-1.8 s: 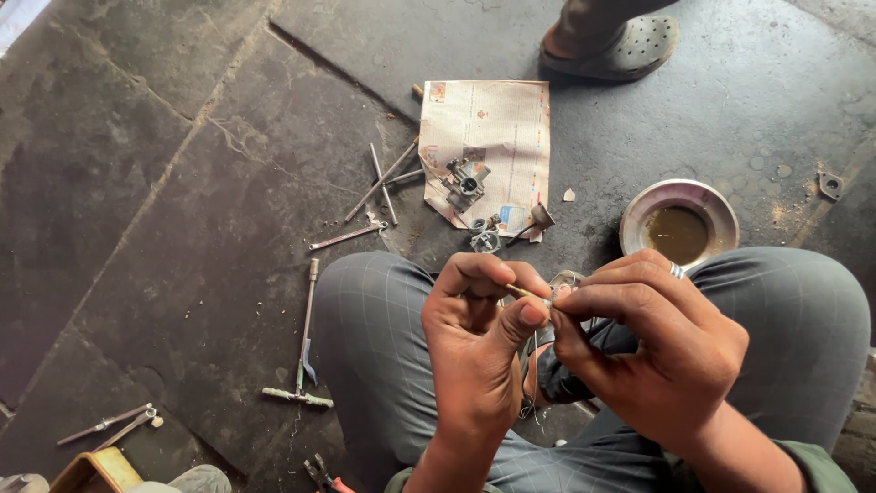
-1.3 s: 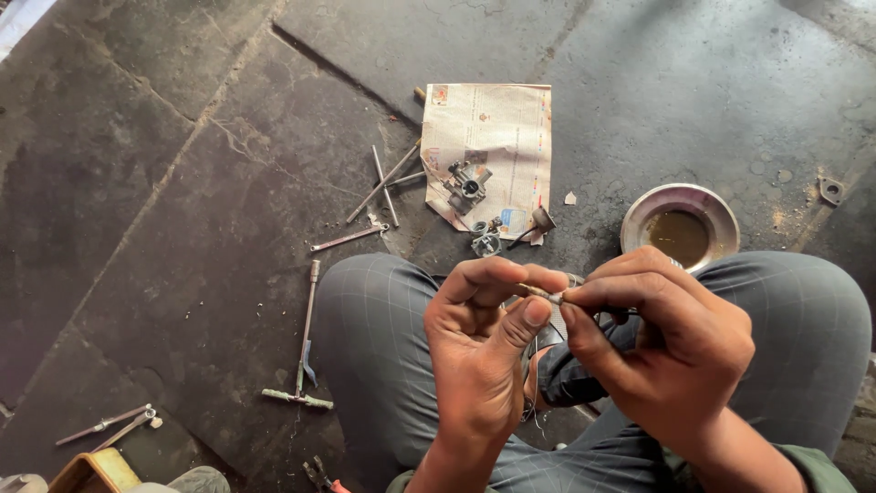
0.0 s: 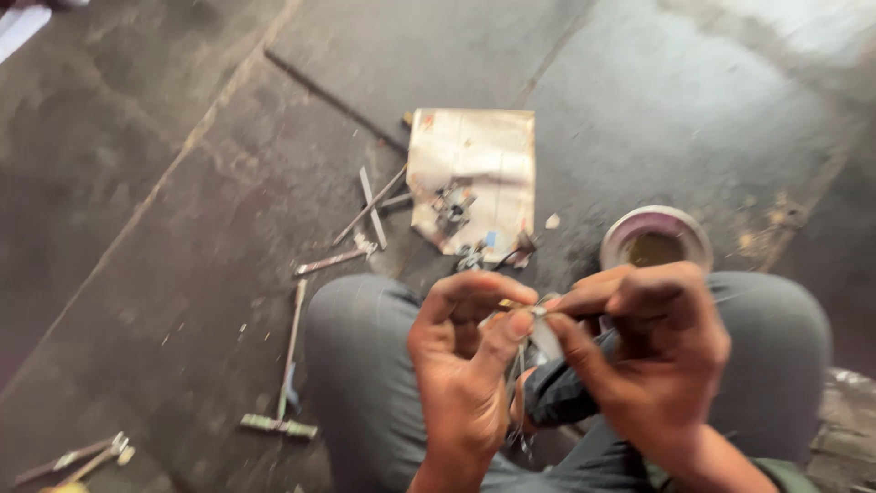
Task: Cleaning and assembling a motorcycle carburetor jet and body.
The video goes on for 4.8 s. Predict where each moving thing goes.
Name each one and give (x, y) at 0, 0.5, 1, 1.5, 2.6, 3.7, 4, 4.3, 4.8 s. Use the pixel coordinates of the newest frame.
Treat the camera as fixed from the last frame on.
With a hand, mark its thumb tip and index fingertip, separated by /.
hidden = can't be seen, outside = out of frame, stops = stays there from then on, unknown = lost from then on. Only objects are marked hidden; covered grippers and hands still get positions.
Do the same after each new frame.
small brass carburetor jet: (515, 305) (518, 300) (503, 302) (504, 305) (505, 312) (525, 316) (524, 317) (525, 311) (532, 304)
thin cable wire with metal tip: (538, 312) (537, 302) (526, 307) (526, 310) (529, 316) (557, 320) (556, 317) (554, 313) (560, 310)
left hand: (523, 318)/(496, 282) (518, 311)/(499, 287) (505, 311)/(472, 275) (502, 312)/(474, 271) (516, 317)/(502, 300) (545, 324)/(534, 311) (545, 324)/(531, 314) (546, 319)/(535, 307) (549, 311)/(528, 283)
right hand: (563, 321)/(622, 296) (554, 313)/(613, 306) (552, 319)/(614, 315) (553, 320)/(617, 322) (542, 324)/(605, 322) (583, 320)/(643, 310) (577, 321)/(638, 318) (572, 325)/(636, 329) (584, 313)/(649, 321)

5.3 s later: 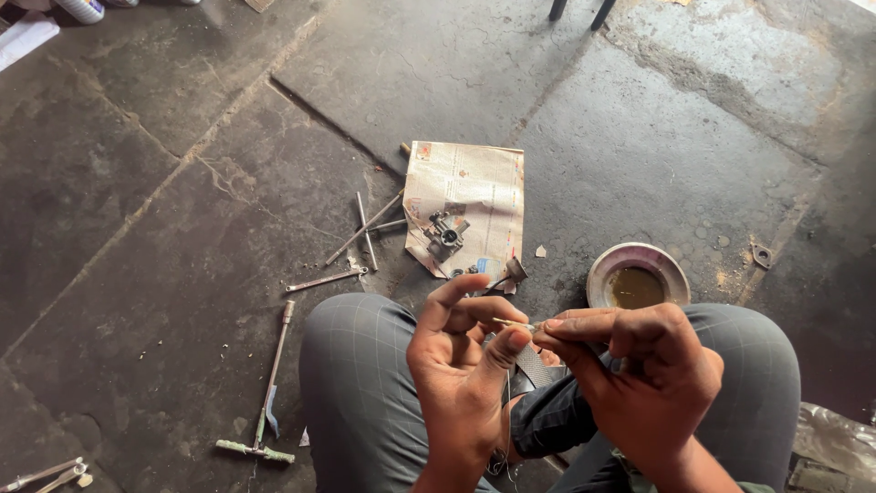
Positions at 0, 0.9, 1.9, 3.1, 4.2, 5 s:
left hand: (526, 330)/(491, 282) (524, 331)/(487, 281) (529, 330)/(493, 278) (529, 331)/(486, 274) (512, 332)/(468, 277) (515, 335)/(469, 281)
right hand: (558, 333)/(612, 340) (550, 340)/(599, 340) (547, 337)/(594, 344) (554, 331)/(590, 330) (537, 333)/(568, 322) (529, 353)/(560, 341)

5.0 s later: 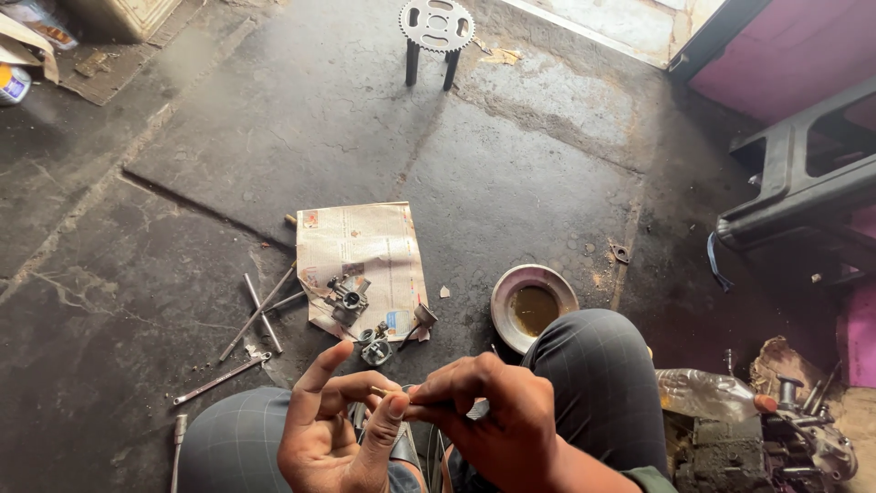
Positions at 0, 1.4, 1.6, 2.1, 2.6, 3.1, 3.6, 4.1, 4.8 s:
small brass carburetor jet: (385, 393) (380, 396) (383, 395) (387, 394) (388, 394) (393, 397) (404, 397) (412, 395) (420, 400)
thin cable wire with metal tip: (407, 393) (404, 395) (405, 395) (407, 399) (408, 398) (410, 400) (409, 399) (416, 398) (423, 404)
left hand: (400, 393)/(349, 350) (394, 398)/(324, 335) (394, 398)/(325, 331) (395, 400)/(334, 332) (398, 395)/(346, 336) (396, 398)/(347, 337) (401, 401)/(371, 353) (405, 396)/(393, 376) (427, 409)/(401, 385)
right hand: (410, 410)/(435, 390) (409, 411)/(447, 387) (410, 411)/(457, 389) (411, 412)/(459, 390) (414, 412)/(454, 388) (420, 409)/(464, 379) (420, 405)/(473, 377) (425, 397)/(477, 375) (433, 395)/(488, 366)

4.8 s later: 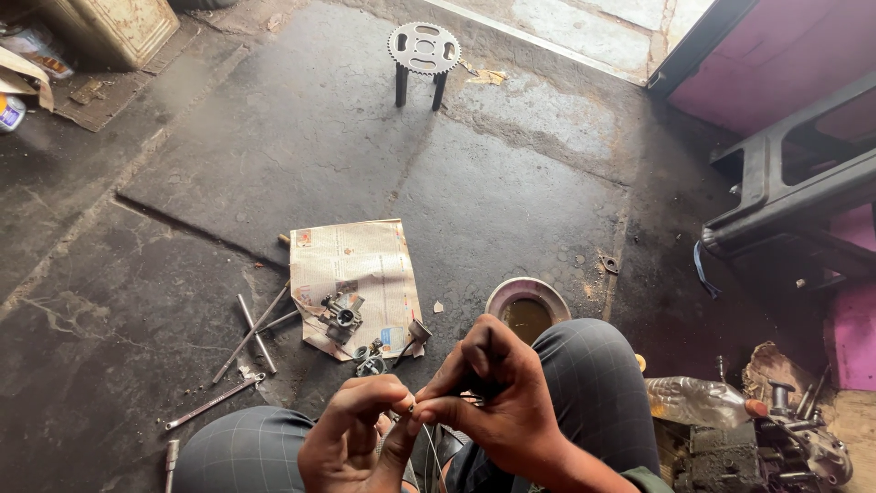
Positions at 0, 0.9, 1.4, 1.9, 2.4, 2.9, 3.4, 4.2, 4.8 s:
small brass carburetor jet: (412, 408) hidden hidden hidden (455, 367) (455, 365) hidden hidden hidden
thin cable wire with metal tip: (415, 412) (433, 385) (436, 387) (430, 394) (429, 396) (433, 401) (431, 386) (427, 399) (423, 399)
left hand: (419, 417)/(393, 394) (425, 396)/(413, 365) (431, 395)/(416, 357) (434, 397)/(419, 356) (428, 393)/(423, 360) (432, 396)/(425, 363) (427, 399)/(420, 364) (421, 400)/(411, 366) (413, 398)/(406, 364)
right hand: (424, 403)/(478, 373) (457, 378)/(503, 352) (456, 376)/(498, 354) (463, 363)/(504, 345) (468, 372)/(518, 356) (467, 374)/(521, 359) (459, 379)/(509, 363) (449, 379)/(508, 373) (441, 383)/(501, 378)

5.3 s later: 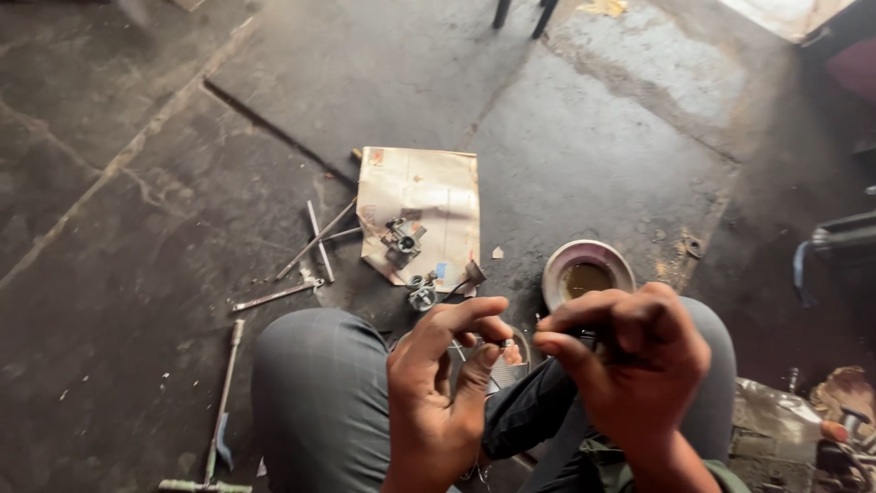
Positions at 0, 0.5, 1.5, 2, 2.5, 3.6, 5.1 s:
small brass carburetor jet: (538, 319) (534, 321) (534, 321) (533, 321) (533, 322) (531, 318) (516, 341)
thin cable wire with metal tip: (504, 345) (513, 350) (514, 354) (512, 353) (516, 346) (522, 342) (508, 330)
left hand: (499, 338)/(496, 298) (510, 342)/(505, 308) (516, 350)/(512, 312) (515, 349)/(505, 308) (517, 351)/(501, 306) (522, 353)/(500, 307) (503, 335)/(492, 310)
right hand: (548, 334)/(621, 341) (550, 337)/(625, 337) (551, 341)/(628, 344) (549, 344)/(627, 354) (555, 340)/(628, 353) (545, 331)/(608, 325) (533, 322)/(589, 312)

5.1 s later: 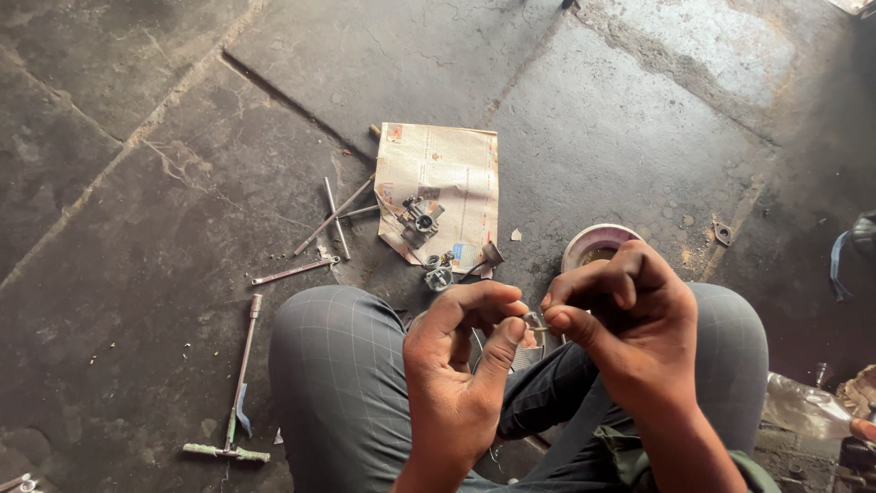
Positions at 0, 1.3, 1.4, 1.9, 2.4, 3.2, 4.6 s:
small brass carburetor jet: (539, 329) hidden hidden hidden (540, 341) (536, 339) (553, 301)
thin cable wire with metal tip: (531, 318) (530, 320) (529, 319) (527, 322) (531, 321) (528, 319) (512, 319)
left hand: (526, 323)/(515, 296) (522, 322)/(526, 301) (524, 324)/(528, 302) (526, 331)/(506, 293) (523, 329)/(507, 297) (523, 327)/(500, 311) (498, 315)/(488, 289)
right hand: (558, 310)/(620, 301) (548, 316)/(614, 324) (546, 317)/(615, 326) (546, 325)/(618, 333) (561, 322)/(632, 323) (559, 322)/(626, 322) (570, 318)/(640, 321)

